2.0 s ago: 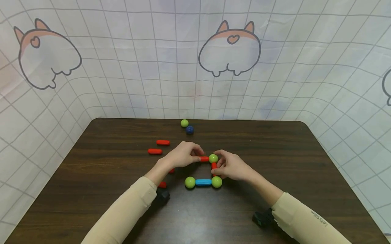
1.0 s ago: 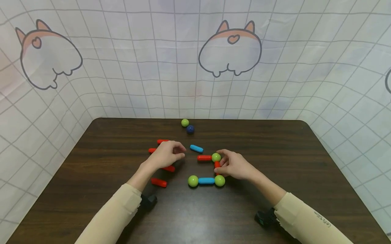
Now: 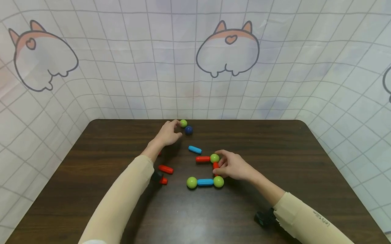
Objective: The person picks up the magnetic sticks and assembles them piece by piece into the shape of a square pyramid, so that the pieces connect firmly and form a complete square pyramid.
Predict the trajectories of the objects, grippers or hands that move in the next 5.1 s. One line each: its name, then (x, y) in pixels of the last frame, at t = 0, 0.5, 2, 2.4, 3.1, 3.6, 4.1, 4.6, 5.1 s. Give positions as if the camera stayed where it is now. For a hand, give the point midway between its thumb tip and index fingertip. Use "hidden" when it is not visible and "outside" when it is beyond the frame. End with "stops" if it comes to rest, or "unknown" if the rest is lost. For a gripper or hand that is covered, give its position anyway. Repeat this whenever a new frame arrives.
green magnetic ball: (183, 123) (183, 124) (178, 142) (181, 147) (185, 160) (188, 161) (191, 161) stops
left hand: (181, 129) (179, 125) (180, 141) (183, 145) (188, 156) (189, 157) (192, 157) stops

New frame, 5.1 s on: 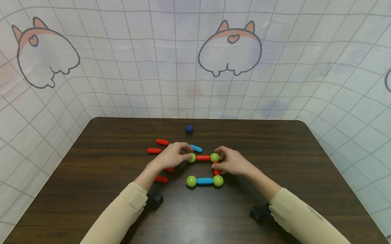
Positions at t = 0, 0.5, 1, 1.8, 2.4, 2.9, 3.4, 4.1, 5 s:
blue magnetic stick: (196, 148) (196, 148) (197, 151) (191, 149) (185, 152) (189, 161) (194, 167) stops
left hand: (193, 152) (195, 145) (198, 149) (192, 147) (186, 150) (188, 158) (194, 164) (195, 165) (185, 162)

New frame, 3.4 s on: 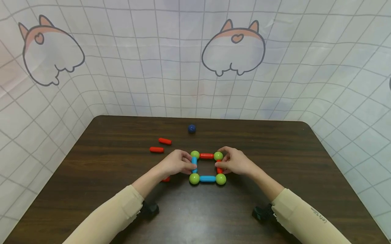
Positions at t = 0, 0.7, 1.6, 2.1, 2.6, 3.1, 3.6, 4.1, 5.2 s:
red magnetic stick: (169, 167) (169, 167) (169, 167) (169, 167) (170, 166) (173, 163) (180, 153) (189, 150) (194, 147)
left hand: (195, 162) (195, 163) (186, 159) (175, 163) (173, 164) (175, 164) (183, 154) (190, 149) (195, 147)

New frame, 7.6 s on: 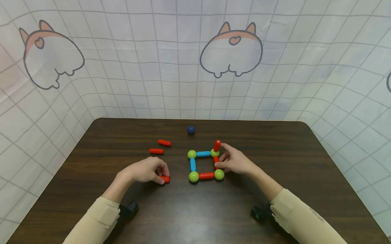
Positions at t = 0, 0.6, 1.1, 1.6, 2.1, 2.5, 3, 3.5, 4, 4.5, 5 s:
magnetic stick-and-ball frame: (206, 176) (206, 177) (206, 178) (205, 177) (205, 177) (205, 177) (204, 178) (202, 175) (200, 174) (193, 163) (194, 163)
green magnetic ball: (215, 153) (216, 155) (216, 155) (216, 155) (216, 155) (216, 155) (216, 155) (221, 158) (222, 160) (220, 170) (221, 171)
blue magnetic stick: (203, 155) (204, 155) (204, 155) (204, 155) (204, 155) (204, 155) (204, 155) (211, 154) (212, 155) (217, 158) (217, 159)
red magnetic stick: (217, 146) (218, 147) (218, 147) (218, 147) (218, 147) (218, 147) (218, 147) (224, 151) (225, 153) (223, 164) (223, 164)
red magnetic stick: (164, 179) (173, 162) (182, 152) (190, 147) (193, 146) (193, 145) (193, 146) (201, 143) (203, 142) (215, 142) (216, 143)
left hand: (167, 177) (175, 162) (184, 151) (192, 147) (194, 146) (194, 145) (194, 146) (186, 146) (176, 142) (167, 143) (164, 148)
right hand: (216, 153) (215, 156) (215, 156) (216, 156) (215, 156) (215, 156) (214, 156) (218, 159) (220, 160) (220, 168) (224, 153)

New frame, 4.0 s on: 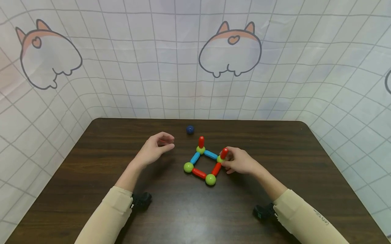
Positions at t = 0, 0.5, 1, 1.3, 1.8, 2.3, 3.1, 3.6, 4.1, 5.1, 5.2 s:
magnetic stick-and-ball frame: (199, 174) (192, 163) stops
green magnetic ball: (221, 160) (219, 170) (220, 171) (220, 171) (220, 173) (219, 175) (219, 175) (219, 175) (219, 175) (214, 181) (214, 182)
blue magnetic stick: (211, 155) (216, 158) (216, 159) (215, 159) (216, 160) (216, 162) (216, 161) (216, 161) (216, 161) (217, 167) (217, 167)
red magnetic stick: (224, 153) (222, 164) (222, 164) (222, 164) (222, 166) (221, 168) (221, 168) (221, 168) (221, 168) (216, 175) (215, 176)
red magnetic stick: (202, 142) (214, 142) (215, 142) (215, 142) (216, 144) (217, 145) (217, 145) (217, 145) (217, 145) (220, 152) (221, 153)
red magnetic stick: (154, 151) (154, 151) (154, 151) (158, 151) (160, 151) (171, 149) (185, 145) (192, 146) (192, 145) (196, 145) (197, 145)
left hand: (175, 142) (166, 143) (163, 148) (162, 150) (163, 151) (172, 149) (186, 143) (193, 144) (193, 144) (186, 143) (186, 143)
right hand: (219, 160) (219, 168) (223, 153) (216, 151) (214, 151) (215, 153) (215, 153) (215, 153) (215, 153) (217, 157) (217, 158)

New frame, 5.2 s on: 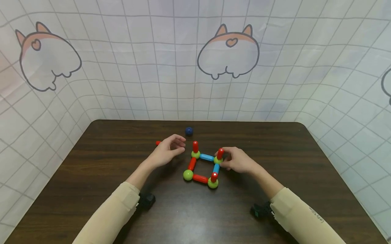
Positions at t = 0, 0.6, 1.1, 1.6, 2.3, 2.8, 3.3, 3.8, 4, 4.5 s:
magnetic stick-and-ball frame: (192, 164) (202, 154) stops
green magnetic ball: (213, 183) (195, 178) stops
blue magnetic stick: (216, 169) (208, 174) (205, 175) stops
red magnetic stick: (214, 178) (194, 171) stops
red magnetic stick: (220, 154) (222, 167) (219, 169) stops
red magnetic stick: (195, 146) (215, 145) stops
red magnetic stick: (158, 143) (158, 143) (164, 145) (166, 145) (175, 145) (183, 148) (189, 146) stops
left hand: (185, 144) (173, 139) (169, 143) (169, 145) (177, 144) (185, 145) (191, 145) (193, 144) (193, 144) (186, 150)
right hand: (216, 159) (219, 171) (219, 154) (214, 153) (214, 154) (214, 154) (213, 154) (214, 154) (214, 154) (221, 158)

